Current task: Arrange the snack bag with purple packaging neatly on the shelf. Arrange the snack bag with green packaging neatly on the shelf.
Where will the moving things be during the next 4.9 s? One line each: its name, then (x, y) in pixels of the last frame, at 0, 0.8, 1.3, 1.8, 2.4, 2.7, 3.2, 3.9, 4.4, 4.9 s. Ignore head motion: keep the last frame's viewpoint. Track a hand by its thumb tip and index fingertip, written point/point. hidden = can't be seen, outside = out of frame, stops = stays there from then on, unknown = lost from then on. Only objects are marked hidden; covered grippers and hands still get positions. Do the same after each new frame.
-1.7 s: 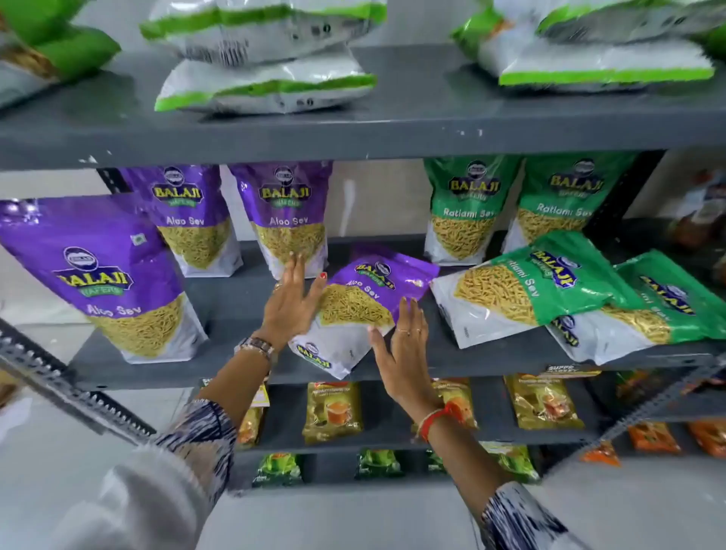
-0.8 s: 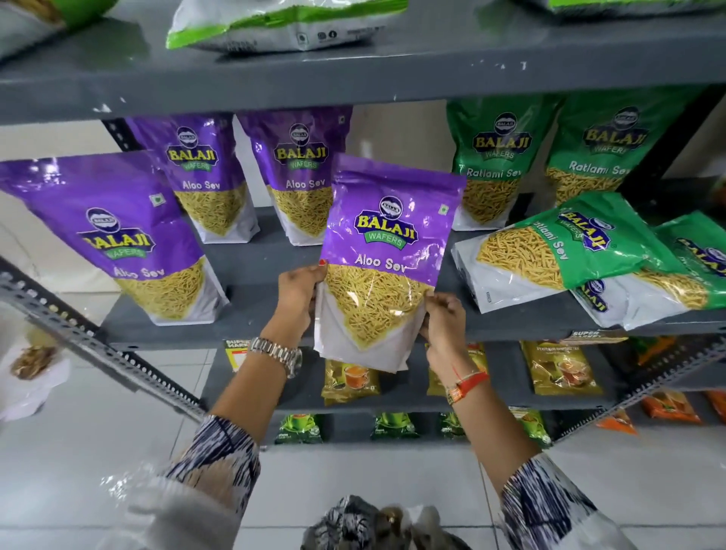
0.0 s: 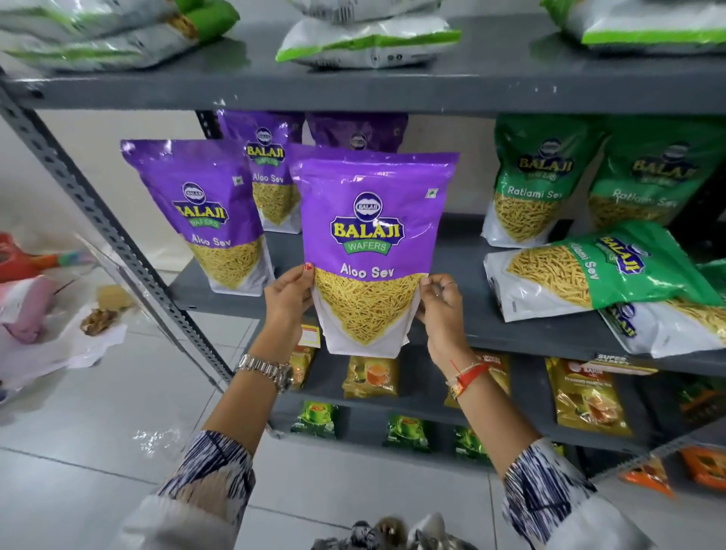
purple Balaji Aloo Sev bag: (368, 249) (325, 221) (317, 227) stops
green Balaji Ratlami Sev bag: (590, 272) (590, 272) (590, 272) (573, 270) (570, 283) (572, 266) (585, 275) (547, 235) (567, 228) (567, 228)
green Balaji Ratlami Sev bag: (675, 318) (675, 318) (675, 318) (675, 318) (675, 318) (675, 318) (675, 318) (675, 318) (675, 318) outside
left hand: (313, 269)/(320, 269) (286, 235)/(288, 228) (315, 235)/(293, 215) (527, 239)/(522, 229) (545, 258)/(548, 261) (518, 264)/(526, 265) (507, 287)/(525, 292) (493, 243)/(505, 240) (498, 246)/(491, 242) (649, 261)/(642, 246)
right hand: (423, 277)/(420, 282) (370, 243)/(365, 244) (450, 273)/(458, 263) (577, 305)/(581, 310) (615, 321)/(622, 318) (643, 311)/(651, 312) (665, 324)/(668, 319) (600, 258)/(596, 254) (650, 270)/(665, 256) outside

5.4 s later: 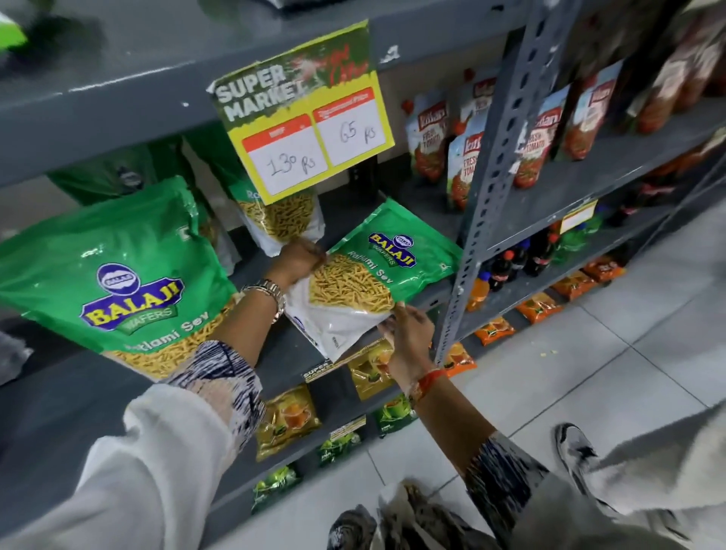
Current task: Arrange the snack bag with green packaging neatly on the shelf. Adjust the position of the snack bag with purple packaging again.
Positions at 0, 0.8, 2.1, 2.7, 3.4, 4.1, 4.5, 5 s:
green Balaji Ratlami Sev bag: (125, 295) (125, 295) (125, 295) (125, 295) (125, 295) (150, 309) (160, 306) (167, 309)
green Balaji Ratlami Sev bag: (365, 276) (375, 303) (324, 237) (330, 239) stops
left hand: (332, 260)/(328, 263) (303, 320)/(312, 318) (264, 272)/(262, 265) (298, 286)/(292, 271) (298, 295)/(290, 280) (89, 375)/(83, 369) (120, 351)/(133, 334) (123, 362)/(127, 347)
right hand: (400, 305)/(394, 308) (439, 320)/(440, 335) (375, 233)/(368, 236) (373, 231)/(359, 233) (375, 244)/(363, 242) (227, 344)/(241, 320) (218, 323)/(235, 296) (216, 334)/(244, 310)

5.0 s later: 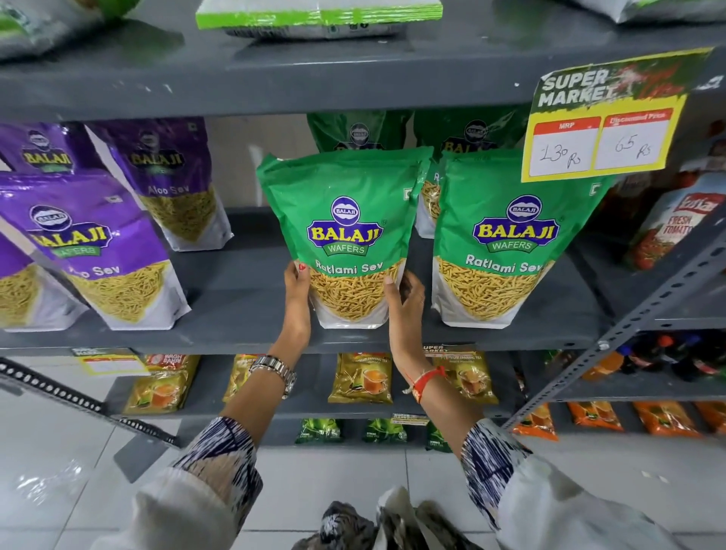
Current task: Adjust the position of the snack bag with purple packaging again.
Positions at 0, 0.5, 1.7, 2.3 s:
purple Balaji Aloo Sev bag: (91, 255) (91, 255) (102, 250) (111, 249)
green Balaji Ratlami Sev bag: (347, 242) (352, 256) stops
left hand: (304, 267)/(305, 258) (147, 318)/(146, 307) (56, 298)/(76, 293) outside
right hand: (382, 275)/(399, 269) (258, 336)/(264, 326) (147, 290)/(174, 281) outside/(59, 265)

